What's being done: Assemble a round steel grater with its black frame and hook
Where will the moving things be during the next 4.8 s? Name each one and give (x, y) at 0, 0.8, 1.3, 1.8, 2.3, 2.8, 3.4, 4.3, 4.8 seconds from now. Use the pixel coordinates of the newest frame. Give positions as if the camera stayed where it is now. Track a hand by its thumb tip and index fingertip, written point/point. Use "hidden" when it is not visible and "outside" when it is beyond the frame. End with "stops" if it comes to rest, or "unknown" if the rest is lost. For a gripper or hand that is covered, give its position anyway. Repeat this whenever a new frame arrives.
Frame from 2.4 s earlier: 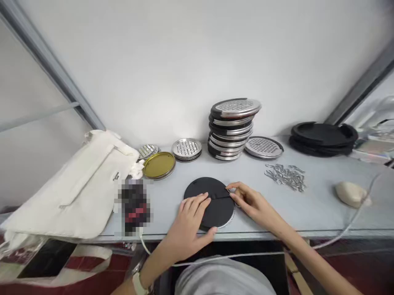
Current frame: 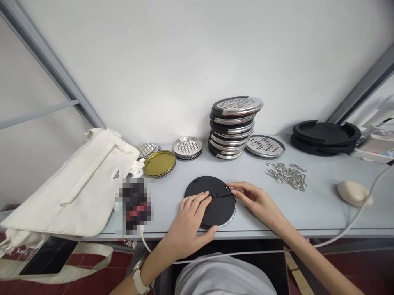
right hand: (234, 190)/(226, 186) (232, 193)/(227, 188) (233, 192)/(227, 187) (233, 192)/(226, 187) (233, 189)/(235, 192) (234, 189)/(234, 192) (240, 184)/(239, 191) (231, 186)/(230, 188) (232, 189)/(226, 187)

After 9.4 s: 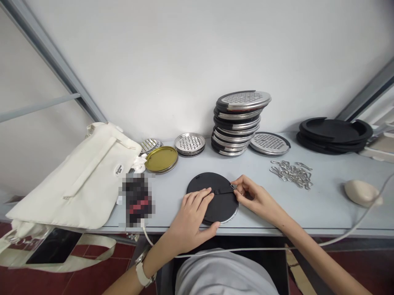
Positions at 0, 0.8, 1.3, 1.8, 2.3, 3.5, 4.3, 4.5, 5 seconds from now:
right hand: (235, 191)/(234, 188) (234, 190)/(234, 187) (234, 191)/(231, 186) (234, 190)/(230, 185) (234, 189)/(229, 185) (235, 189)/(230, 185) (239, 183)/(240, 181) (240, 182)/(242, 185) (235, 185)/(234, 187)

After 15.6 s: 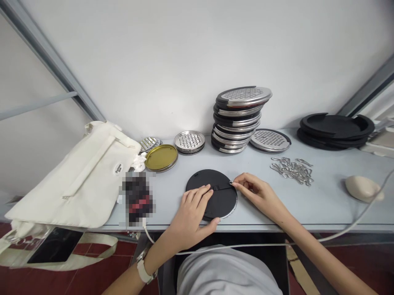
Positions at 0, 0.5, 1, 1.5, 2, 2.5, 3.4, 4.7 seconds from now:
right hand: (235, 183)/(234, 187) (236, 182)/(232, 184) (235, 182)/(230, 180) (234, 184)/(229, 181) (235, 184)/(228, 178) (235, 183)/(228, 172) (236, 182)/(229, 180) (234, 186)/(226, 180)

